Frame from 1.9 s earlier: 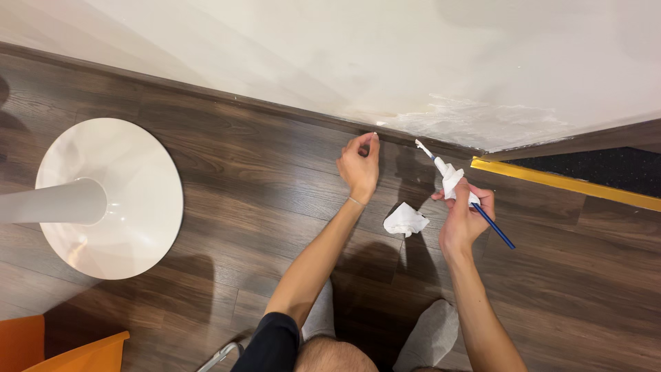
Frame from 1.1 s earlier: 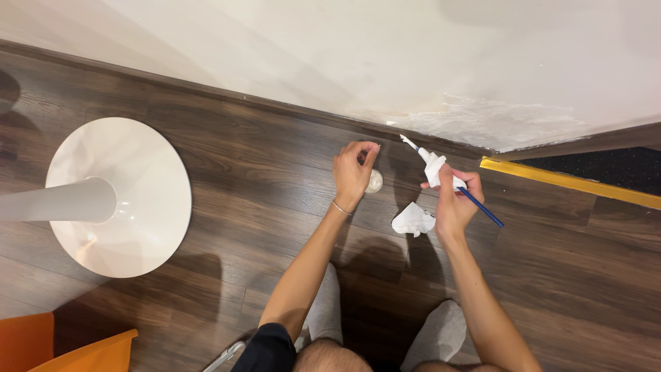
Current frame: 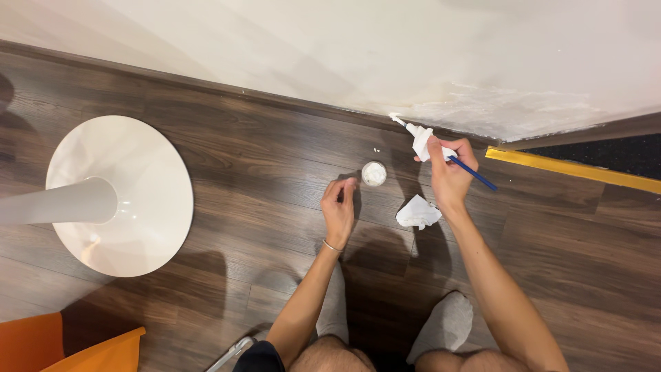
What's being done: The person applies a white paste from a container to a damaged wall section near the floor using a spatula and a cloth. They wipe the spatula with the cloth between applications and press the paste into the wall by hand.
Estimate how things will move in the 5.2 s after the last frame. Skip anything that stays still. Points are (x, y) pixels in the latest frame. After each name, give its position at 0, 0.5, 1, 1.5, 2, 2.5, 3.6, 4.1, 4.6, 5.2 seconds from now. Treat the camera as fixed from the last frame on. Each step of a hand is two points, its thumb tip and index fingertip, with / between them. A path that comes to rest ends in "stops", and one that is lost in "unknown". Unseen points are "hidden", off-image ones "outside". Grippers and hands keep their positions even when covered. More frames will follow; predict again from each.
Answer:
small container of white paste: (374, 174) (374, 174) (374, 174) (375, 173) (374, 187) stops
left hand: (352, 182)/(355, 181) (358, 191)/(354, 193) (386, 195)/(353, 162) (382, 186)/(370, 161) (385, 199)/(364, 173) stops
right hand: (433, 140)/(437, 146) (434, 141)/(439, 146) (442, 153)/(448, 160) (435, 152)/(442, 160) (424, 146)/(432, 154) (430, 148)/(435, 155) (433, 152)/(439, 160) (434, 148)/(441, 155) (439, 146)/(446, 150) (430, 152)/(439, 159)

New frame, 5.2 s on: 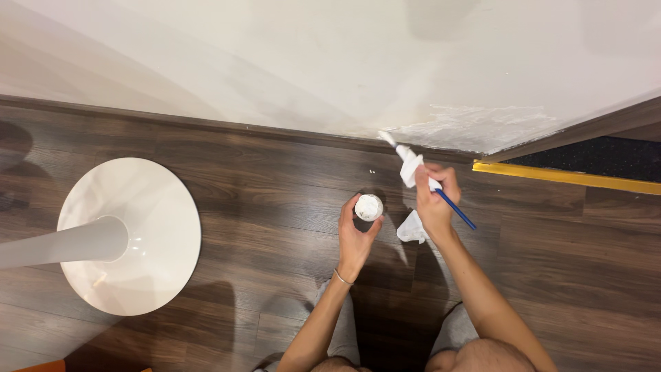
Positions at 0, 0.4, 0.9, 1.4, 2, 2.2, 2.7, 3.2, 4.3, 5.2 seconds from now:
blue-handled spatula wrapped in white cloth: (420, 175) (431, 169) (451, 178) (443, 175) (439, 182) (423, 174) (432, 169) (423, 171) (413, 170) (439, 179)
right hand: (419, 172)/(428, 178) (429, 165)/(436, 170) (449, 172)/(458, 178) (443, 171)/(453, 177) (438, 174)/(446, 180) (417, 168)/(427, 173) (430, 164)/(437, 172) (420, 167)/(428, 172) (406, 165)/(417, 168) (438, 175)/(449, 180)

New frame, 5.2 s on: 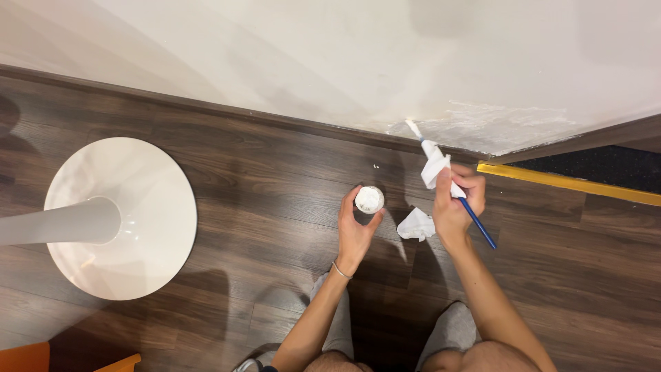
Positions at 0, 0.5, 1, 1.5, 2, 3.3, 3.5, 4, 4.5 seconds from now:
blue-handled spatula wrapped in white cloth: (444, 176) (418, 171) (420, 179) (418, 178) (417, 178) (441, 231) (442, 233) (439, 235) (446, 229)
small container of white paste: (369, 200) (368, 201) (369, 200) (369, 201) (370, 201) (393, 207) stops
left hand: (383, 211)/(360, 186) (383, 211)/(360, 186) (382, 210)/(360, 186) (384, 212)/(361, 187) (384, 213)/(362, 187) (400, 222)/(390, 194) (401, 223)/(391, 195) (402, 222)/(389, 191) (400, 222)/(388, 190)
right hand: (443, 172)/(453, 178) (409, 169)/(410, 160) (412, 179)/(414, 171) (410, 176)/(413, 169) (409, 178)/(412, 169) (431, 219)/(433, 217) (432, 221)/(436, 217) (431, 228)/(434, 221) (440, 222)/(439, 218)

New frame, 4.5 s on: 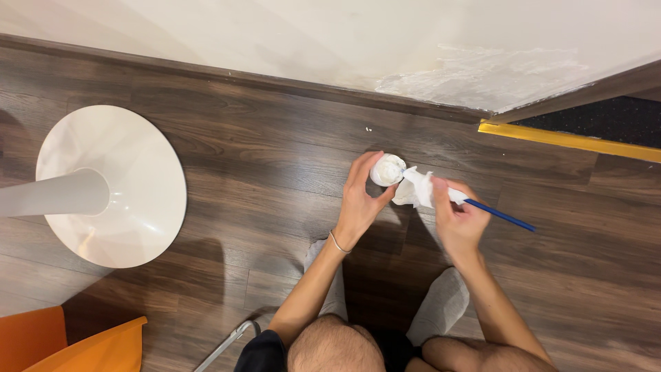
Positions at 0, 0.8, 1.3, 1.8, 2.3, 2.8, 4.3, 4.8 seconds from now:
blue-handled spatula wrapped in white cloth: (444, 191) (438, 193) (453, 132) (447, 124) (445, 124) (430, 125) (426, 126) (419, 122)
right hand: (438, 184)/(437, 181) (435, 190)/(432, 186) (450, 120)/(453, 128) (447, 110)/(448, 121) (447, 112)/(448, 125) (431, 113)/(431, 124) (427, 115)/(426, 123) (418, 111)/(419, 119)

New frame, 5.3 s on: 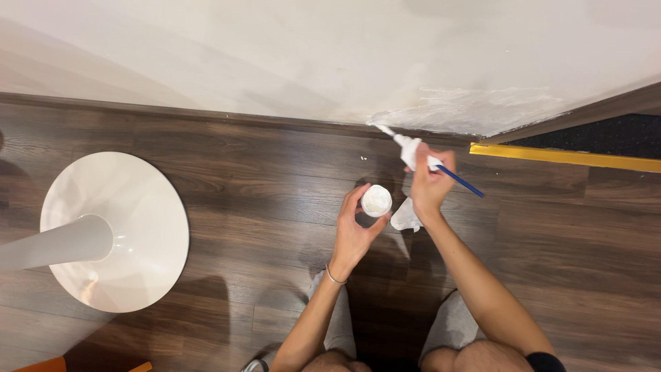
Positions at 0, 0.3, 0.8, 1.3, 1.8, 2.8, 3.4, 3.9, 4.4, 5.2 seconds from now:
blue-handled spatula wrapped in white cloth: (421, 156) (415, 150) (430, 153) (447, 163) (441, 158) (452, 156) (443, 171) (476, 146) (455, 161) (449, 161)
small container of white paste: (376, 202) (375, 202) (375, 202) (374, 201) (369, 198) (313, 218) (318, 192) (384, 194) (379, 181) (379, 180)
left hand: (388, 216)/(370, 184) (388, 216)/(369, 185) (387, 216)/(368, 185) (387, 216)/(368, 184) (383, 211)/(361, 182) (336, 232)/(299, 195) (333, 223)/(324, 163) (393, 210)/(381, 177) (386, 196)/(376, 165) (391, 195)/(373, 163)
right hand: (421, 148)/(424, 153) (412, 142)/(415, 146) (428, 142)/(430, 151) (448, 153)/(449, 163) (439, 148)/(441, 155) (451, 146)/(451, 153) (438, 165)/(443, 163) (472, 143)/(468, 143) (455, 156)/(461, 161) (450, 155)/(456, 161)

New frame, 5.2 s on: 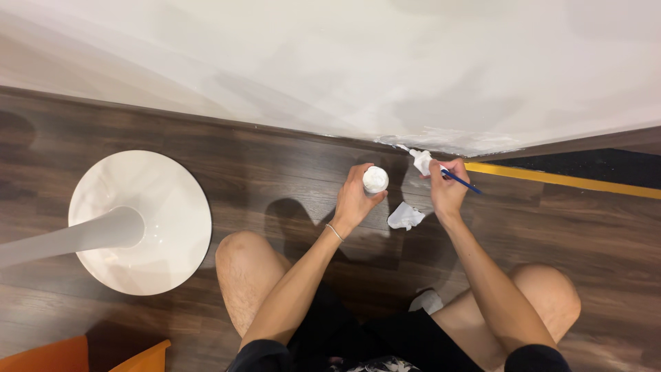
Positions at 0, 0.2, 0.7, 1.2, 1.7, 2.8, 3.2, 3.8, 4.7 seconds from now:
blue-handled spatula wrapped in white cloth: (433, 166) (428, 164) (439, 169) (430, 192) (413, 201) (423, 189) (427, 188) (432, 189) (429, 161)
left hand: (385, 193)/(370, 166) (385, 193)/(370, 165) (384, 191)/(370, 162) (380, 187)/(372, 156) (381, 188)/(377, 156) (390, 192)/(384, 161) (390, 193)/(385, 161) (389, 189)/(380, 157) (380, 188)/(363, 160)
right hand: (434, 161)/(438, 167) (428, 159)/(434, 165) (440, 166)/(446, 171) (425, 185)/(421, 184) (403, 197)/(406, 189) (418, 183)/(412, 183) (424, 181)/(415, 182) (436, 182)/(425, 183) (433, 156)/(429, 157)

